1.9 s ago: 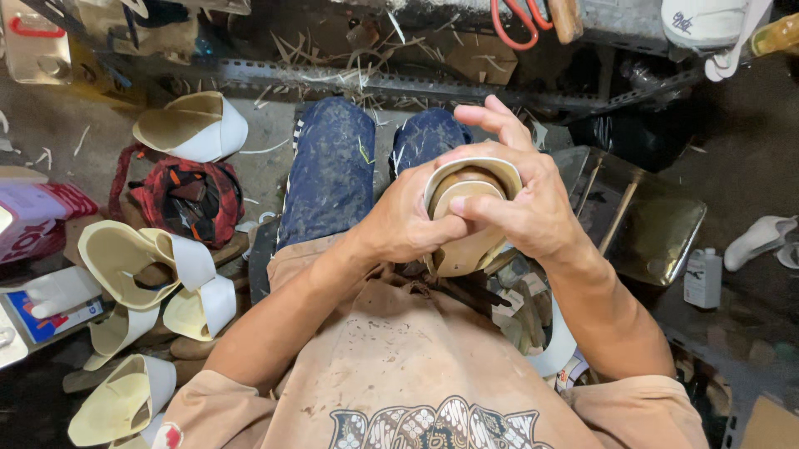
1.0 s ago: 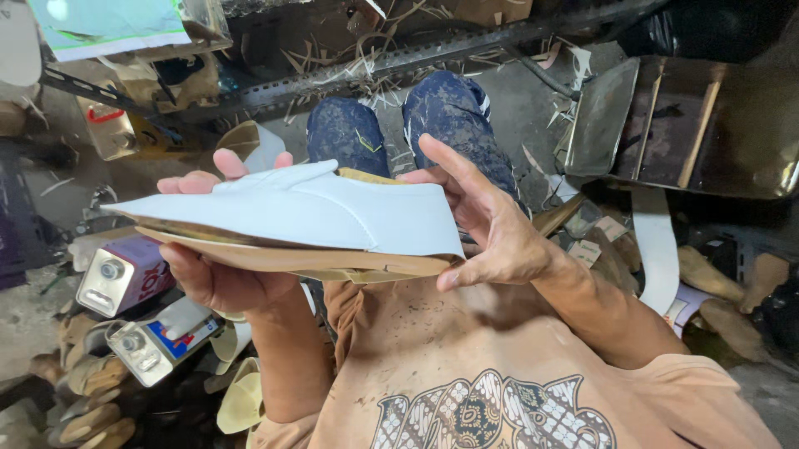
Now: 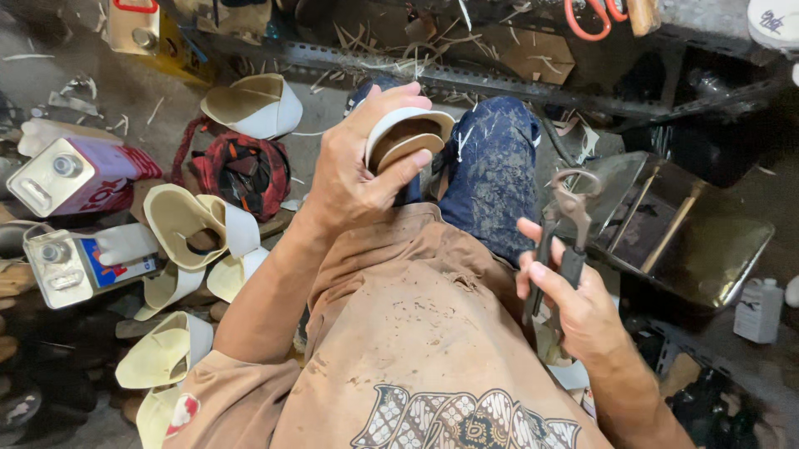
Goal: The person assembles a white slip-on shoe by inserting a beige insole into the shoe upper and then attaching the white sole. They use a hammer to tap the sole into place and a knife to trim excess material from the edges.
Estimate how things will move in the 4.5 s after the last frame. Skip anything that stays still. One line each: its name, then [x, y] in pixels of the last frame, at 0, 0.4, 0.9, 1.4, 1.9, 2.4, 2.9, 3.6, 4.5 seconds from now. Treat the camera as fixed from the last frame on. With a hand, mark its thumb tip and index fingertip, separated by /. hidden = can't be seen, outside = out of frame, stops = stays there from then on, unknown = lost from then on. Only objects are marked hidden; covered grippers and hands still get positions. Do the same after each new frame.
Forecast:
white slip-on shoe on a wooden last: [407, 143] [419, 170] [428, 186] [432, 171] [423, 126] [400, 101] [403, 129] [382, 85] [366, 113]
metal pincers with black handles: [562, 237] [517, 265] [540, 297] [531, 267] [495, 207] [453, 174] [487, 225] [440, 157] [427, 203]
left hand: [429, 162]/[427, 117] [454, 212]/[463, 168] [459, 225]/[490, 208] [450, 224]/[479, 166] [442, 164]/[452, 107] [415, 146]/[407, 59] [420, 167]/[427, 111] [392, 124]/[383, 51] [372, 157]/[381, 89]
right hand: [540, 272]/[524, 240] [525, 314]/[498, 271] [546, 339]/[529, 307] [535, 311]/[546, 350] [505, 258]/[494, 231] [453, 208]/[459, 182] [493, 276]/[480, 243] [435, 189]/[448, 162] [428, 223]/[423, 215]

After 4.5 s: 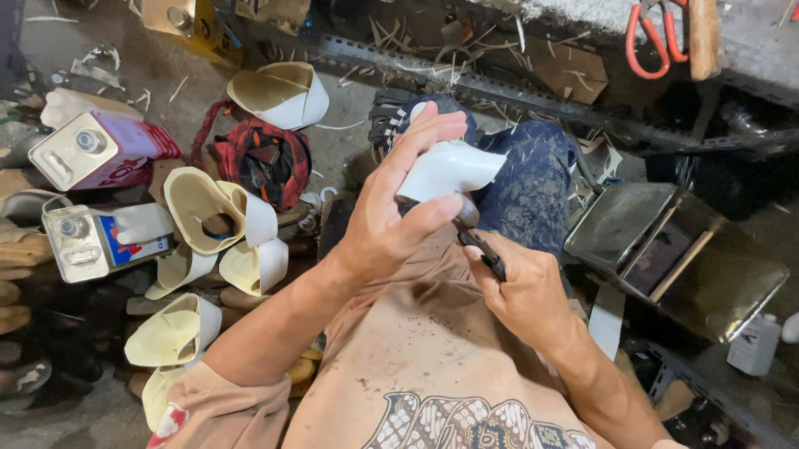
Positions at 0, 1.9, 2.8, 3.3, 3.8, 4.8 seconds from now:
white slip-on shoe on a wooden last: [447, 165] [491, 202] [500, 201] [496, 199] [491, 200] [492, 193]
metal pincers with black handles: [476, 239] [544, 298] stops
hammer with wooden handle: [704, 35] hidden [598, 172] [580, 220] [545, 255] [545, 255]
left hand: [451, 212]/[463, 140] [513, 151]/[503, 116] [509, 149]/[526, 133] [498, 118]/[516, 131] [504, 148]/[516, 138] [507, 166]/[517, 130]
right hand: [476, 261]/[470, 251] [751, 15]/[783, 0] [560, 192]/[572, 215] [551, 208]/[559, 258] outside [532, 142]/[528, 138]

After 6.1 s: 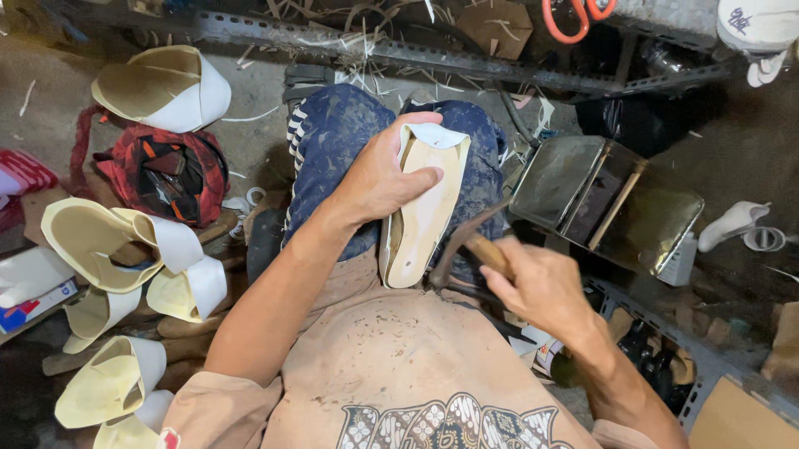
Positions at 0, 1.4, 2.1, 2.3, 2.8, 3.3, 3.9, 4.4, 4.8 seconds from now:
white slip-on shoe on a wooden last: [423, 203] [446, 201] [437, 179] [417, 165] [476, 216] [472, 226] [480, 108] [427, 183] [423, 216]
metal pincers with black handles: [487, 312] [487, 312] [505, 309] [521, 270] [553, 330] [575, 345] [530, 326] [478, 296] [445, 328]
hammer with wooden handle: [488, 252] outside [614, 42] stops
left hand: [439, 185]/[445, 129] [377, 236]/[358, 171] [404, 234]/[383, 164] [474, 207]/[475, 118] [464, 259]/[494, 176] [468, 267]/[517, 193] [474, 167]/[481, 78] [367, 236]/[357, 194] [396, 271]/[383, 240]
right hand: [487, 278]/[500, 263] outside [508, 293]/[482, 298] [486, 307]/[481, 264] [528, 347]/[490, 322] [542, 348]/[538, 368] [497, 319]/[489, 332] [462, 304]/[451, 301] [449, 332]/[439, 320]

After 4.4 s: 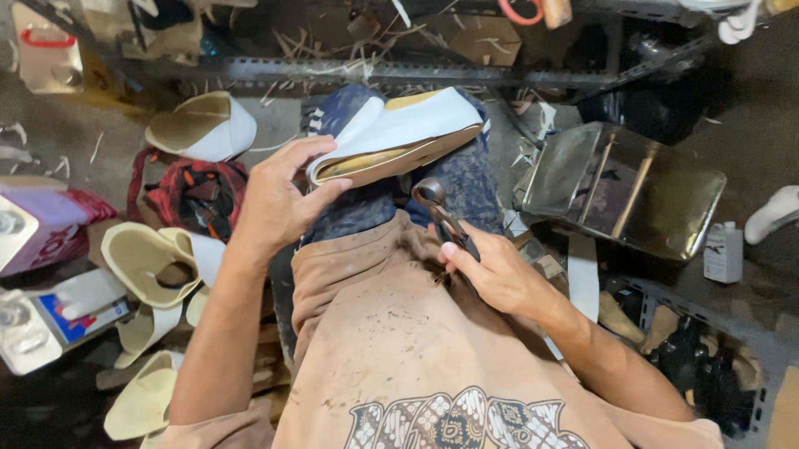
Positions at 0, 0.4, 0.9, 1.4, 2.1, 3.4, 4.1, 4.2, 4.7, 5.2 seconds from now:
white slip-on shoe on a wooden last: [397, 137] [395, 164] [398, 176] [401, 158] [401, 107] [399, 132] [407, 138] [410, 138] [406, 149] [402, 151]
metal pincers with black handles: [446, 222] [405, 255] [406, 262] [397, 237] [384, 134] [380, 157] [400, 200] [402, 201] [375, 178] [359, 174]
left hand: [349, 190]/[338, 153] [378, 221]/[361, 189] [357, 232]/[374, 209] [375, 215]/[361, 184] [369, 149]/[357, 119] [361, 166]/[349, 141] [375, 184]/[361, 145] [379, 179]/[362, 144] [370, 170]/[362, 178] [360, 174]/[366, 170]
right hand: [446, 251]/[438, 254] [435, 278]/[428, 273] [439, 287]/[440, 299] [435, 272]/[441, 279] [426, 195]/[418, 183] [415, 199]/[403, 185] [426, 230]/[423, 227] [427, 231]/[424, 226] [425, 220]/[422, 185] [429, 211]/[408, 169]

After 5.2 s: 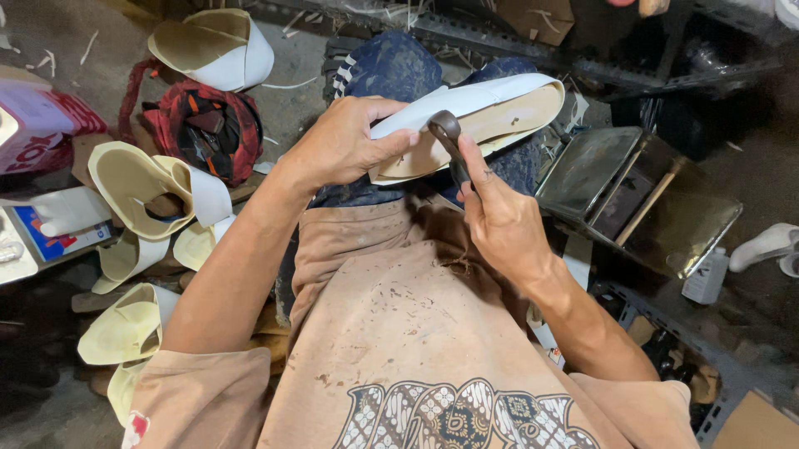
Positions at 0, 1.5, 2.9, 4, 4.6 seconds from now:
white slip-on shoe on a wooden last: [464, 125] [454, 151] [448, 128] [456, 113] [449, 132]
metal pincers with black handles: [452, 152] [511, 214] [546, 175] [545, 167] [525, 178]
left hand: [414, 142]/[417, 138] [486, 147]/[502, 119] [485, 165]/[503, 111] [485, 148]/[503, 98] [483, 161]/[505, 104]
right hand: [475, 195]/[469, 147] [515, 251]/[516, 221] [551, 219]/[549, 184] [535, 193]/[515, 208] [528, 215]/[527, 187]

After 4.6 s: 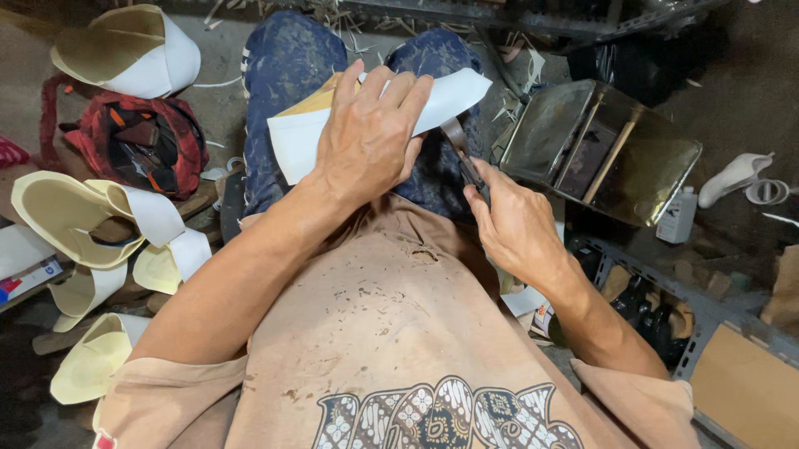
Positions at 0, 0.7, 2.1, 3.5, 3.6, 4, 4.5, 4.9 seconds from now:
white slip-on shoe on a wooden last: [377, 121] [392, 87] [406, 78] [388, 113] [389, 110] [382, 110] [389, 108] [418, 165]
metal pincers with black handles: [466, 160] [466, 123] [465, 112] [458, 170] [466, 167] [474, 124] [444, 127] [525, 158]
left hand: [420, 147]/[429, 84] [429, 112]/[426, 73] [438, 101]/[434, 58] [443, 114]/[429, 102] [436, 108]/[426, 93] [425, 117]/[431, 97] [420, 132]/[424, 92] [409, 254]/[414, 215]
right hand: [474, 198]/[471, 168] [475, 162]/[472, 155] [467, 145]/[468, 145] [463, 199]/[466, 220] [465, 203]/[460, 173] [467, 168]/[496, 135] [455, 171]/[456, 129] [503, 171]/[497, 164]

